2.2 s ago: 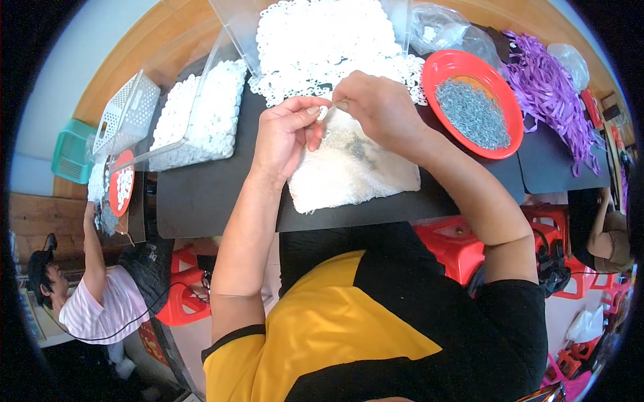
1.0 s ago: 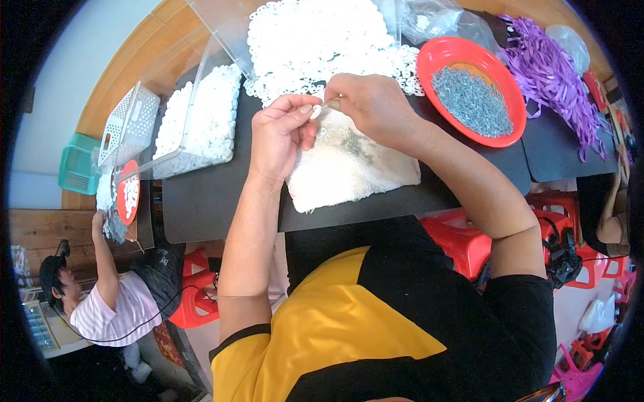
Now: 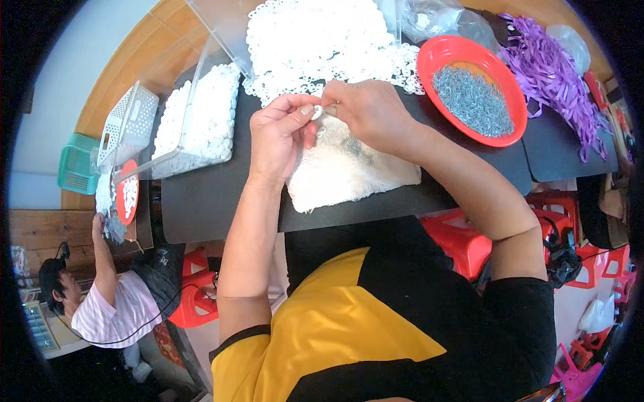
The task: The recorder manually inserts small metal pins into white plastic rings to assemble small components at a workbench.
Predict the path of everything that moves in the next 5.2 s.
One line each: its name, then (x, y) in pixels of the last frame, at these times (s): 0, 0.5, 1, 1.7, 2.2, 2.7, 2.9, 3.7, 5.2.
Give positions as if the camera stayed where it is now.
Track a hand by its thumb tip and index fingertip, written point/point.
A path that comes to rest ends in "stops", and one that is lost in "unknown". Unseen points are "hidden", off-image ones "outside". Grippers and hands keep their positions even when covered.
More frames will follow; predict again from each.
white plastic ring: (317, 112) (313, 112) (314, 116) (323, 129) (318, 114) (319, 116) (318, 114) (312, 116) (295, 109)
thin metal needle tool: (328, 106) hidden hidden hidden hidden hidden hidden hidden (392, 108)
left hand: (311, 106)/(317, 102) (309, 109)/(313, 103) (313, 117)/(312, 112) (320, 128)/(317, 128) (308, 113)/(312, 119) (310, 114)/(314, 120) (309, 113)/(313, 120) (301, 116)/(305, 117) (288, 109)/(292, 109)
right hand: (337, 109)/(332, 103) (332, 120)/(334, 115) (352, 89)/(353, 90) (373, 101)/(367, 95) (329, 118)/(316, 106) (332, 121)/(317, 108) (328, 121)/(314, 107) (365, 126)/(362, 123) (310, 113)/(308, 106)

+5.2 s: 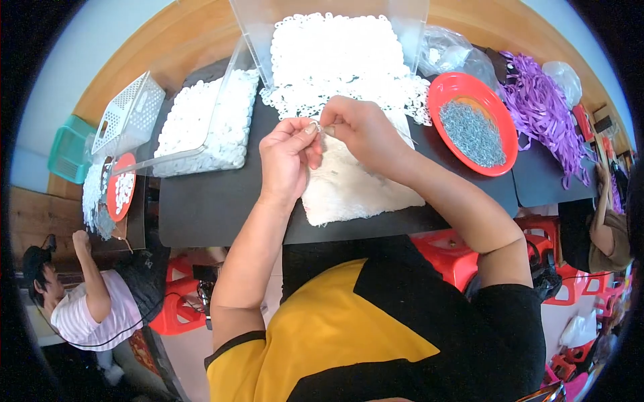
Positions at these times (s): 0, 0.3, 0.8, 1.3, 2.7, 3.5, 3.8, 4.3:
left hand: (310, 125)/(313, 125) (316, 126)/(318, 127) (314, 126)/(318, 127) (322, 130)/(325, 130) (321, 128)/(323, 131) stops

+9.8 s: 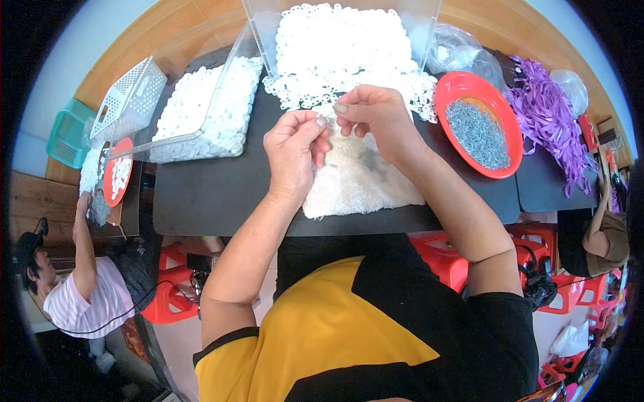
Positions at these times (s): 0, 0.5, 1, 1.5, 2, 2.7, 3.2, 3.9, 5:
white plastic ring: (325, 120) (324, 121) (331, 119) (328, 122) (331, 118) (334, 128) (330, 134) (278, 113) hidden
white plastic ring cover: (335, 107) (332, 108) (335, 110) (331, 114) (333, 114) (334, 125) (330, 131) (279, 112) hidden
left hand: (320, 120)/(322, 120) (319, 120)/(323, 122) (326, 118)/(328, 117) (323, 121)/(325, 125) (324, 120)/(326, 119) (337, 137)/(336, 114) (335, 139)/(331, 119) (283, 116)/(270, 99) (326, 165)/(329, 159)
right hand: (342, 108)/(339, 111) (337, 113)/(337, 112) (343, 111)/(339, 113) (338, 114)/(335, 120) (344, 112)/(342, 119) (341, 119)/(343, 132) (336, 123)/(342, 138) (333, 110)/(330, 125) (342, 103)/(346, 110)

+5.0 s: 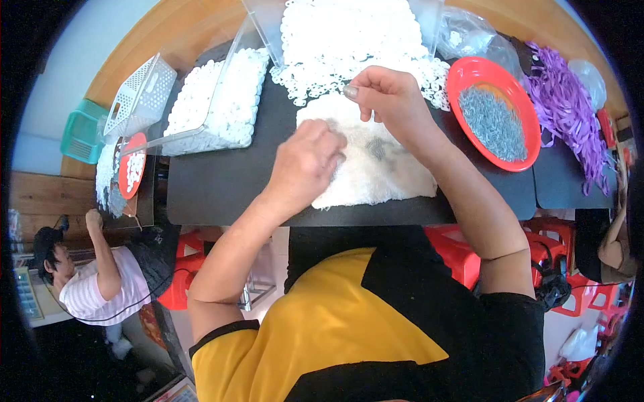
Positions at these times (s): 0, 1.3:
left hand: (334, 155)/(336, 148) (325, 115)/(331, 118)
right hand: (346, 92)/(351, 99) (346, 117)/(343, 108)

